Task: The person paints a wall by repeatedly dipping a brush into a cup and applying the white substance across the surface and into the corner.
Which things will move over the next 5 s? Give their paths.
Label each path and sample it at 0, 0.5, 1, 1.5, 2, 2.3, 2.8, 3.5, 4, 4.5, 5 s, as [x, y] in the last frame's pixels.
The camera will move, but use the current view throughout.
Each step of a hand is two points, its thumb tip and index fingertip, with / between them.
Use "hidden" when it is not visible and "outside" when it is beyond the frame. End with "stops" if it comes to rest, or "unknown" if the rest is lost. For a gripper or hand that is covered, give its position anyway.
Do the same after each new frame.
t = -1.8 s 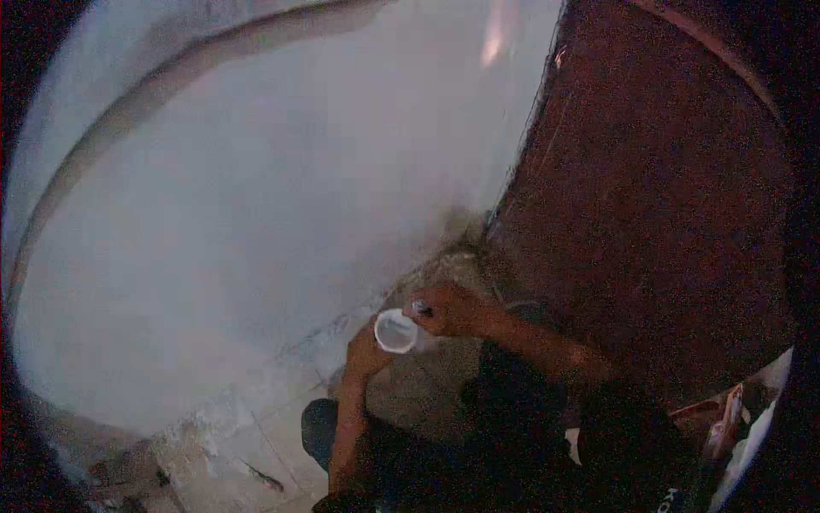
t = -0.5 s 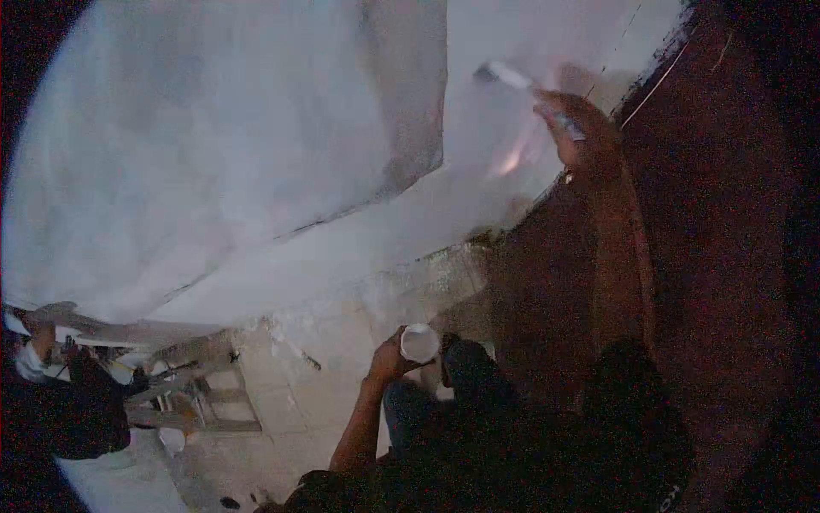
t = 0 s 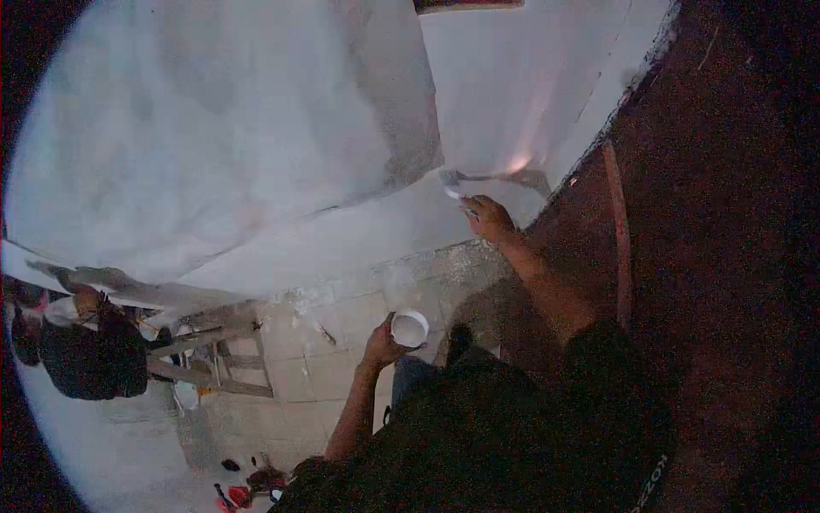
white plastic cup: [409, 330] [411, 322] [392, 303] [388, 303] [390, 299] [390, 302] [389, 300] [391, 299] [395, 293] [395, 298] [401, 295]
white paintbrush: [459, 196] [507, 94] [473, 185] [531, 89] [503, 175] [581, 63] [500, 185] [627, 35] [528, 115] [623, 86] [486, 131]
left hand: [420, 343]/[396, 308] [421, 338]/[396, 300] [402, 320]/[385, 284] [397, 318]/[379, 281] [398, 315]/[381, 282] [400, 319]/[383, 280] [402, 319]/[387, 283] [404, 316]/[383, 281] [407, 312]/[388, 277] stops
right hand: [470, 209]/[463, 192] [514, 119]/[510, 98] [480, 196]/[476, 181] [533, 130]/[530, 113] [510, 180]/[508, 169] [595, 100]/[595, 83] [511, 191]/[508, 175] [644, 73]/[653, 60] [545, 133]/[545, 121] [631, 108]/[634, 99] [505, 143]/[513, 129]

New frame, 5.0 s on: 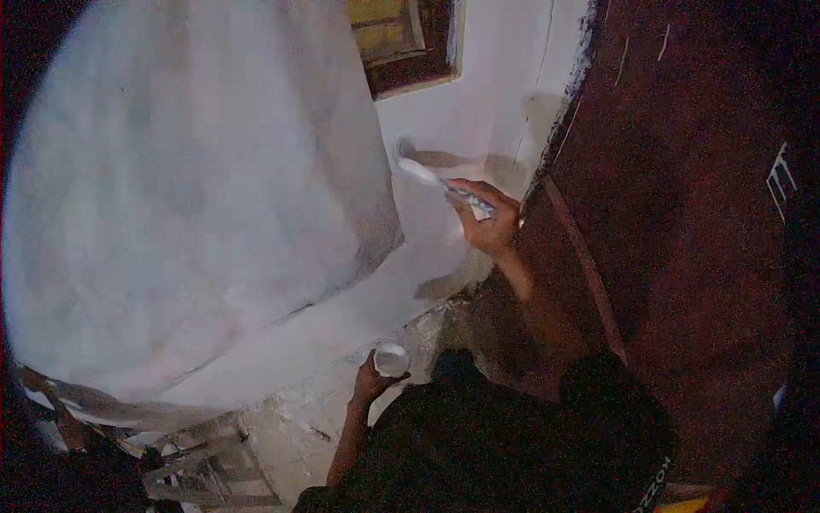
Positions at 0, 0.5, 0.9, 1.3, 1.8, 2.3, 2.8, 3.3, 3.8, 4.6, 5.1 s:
white plastic cup: [391, 360] [391, 365] [389, 349] [385, 340] [389, 323] [381, 318] [383, 321] [370, 329] [373, 351] [380, 348] [387, 350]
white paintbrush: [443, 185] [550, 73] [496, 168] [460, 283] [403, 318] [400, 306] [412, 302] [433, 287] [513, 67] [503, 126] [540, 27]
left hand: [407, 374]/[375, 345] [409, 377]/[381, 351] [406, 359]/[380, 335] [397, 349]/[373, 326] [404, 326]/[381, 300] [395, 324]/[372, 297] [398, 331]/[378, 304] [385, 339]/[360, 312] [392, 363]/[366, 334] [399, 360]/[372, 329] [405, 362]/[378, 333]
right hand: [460, 190]/[464, 177] [561, 78]/[560, 68] [501, 181]/[504, 169] [489, 276]/[486, 272] [404, 324]/[403, 313] [398, 304]/[400, 301] [421, 294]/[424, 298] [453, 267]/[452, 268] [540, 72]/[534, 61] [521, 124]/[519, 114] [562, 51]/[566, 38]

